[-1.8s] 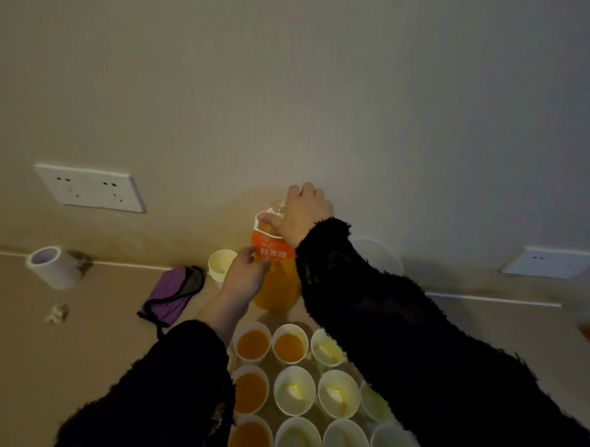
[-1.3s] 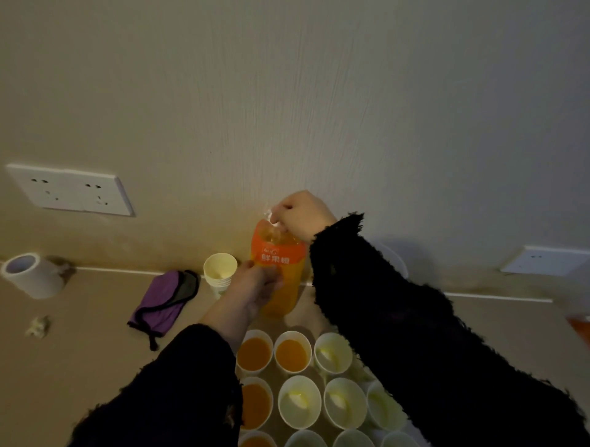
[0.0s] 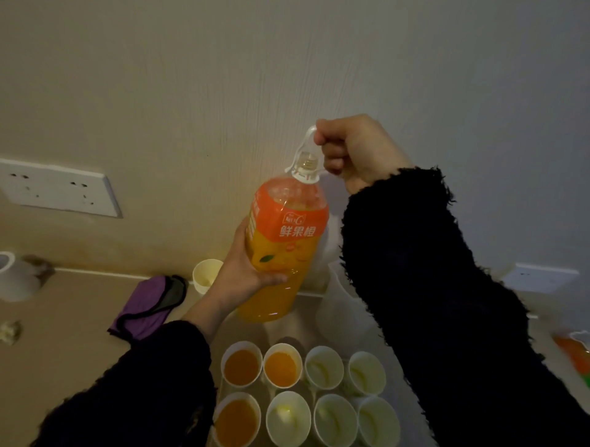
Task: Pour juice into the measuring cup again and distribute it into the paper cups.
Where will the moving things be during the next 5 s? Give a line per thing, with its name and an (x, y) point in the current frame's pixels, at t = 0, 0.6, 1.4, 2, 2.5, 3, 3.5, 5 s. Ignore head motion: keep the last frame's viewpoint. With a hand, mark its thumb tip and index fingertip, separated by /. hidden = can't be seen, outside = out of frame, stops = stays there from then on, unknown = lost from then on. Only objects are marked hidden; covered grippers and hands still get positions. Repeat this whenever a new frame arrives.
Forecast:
large orange juice bottle: (280, 247) (300, 257) (279, 283) (273, 285) (274, 282) stops
left hand: (296, 274)/(263, 216) (310, 280)/(287, 221) (280, 309)/(277, 243) (268, 305)/(274, 240) (266, 300)/(278, 236) stops
right hand: (313, 131)/(318, 142) (328, 226)/(346, 198) (321, 278)/(351, 263) (314, 278)/(339, 273) (316, 278)/(340, 277) stops

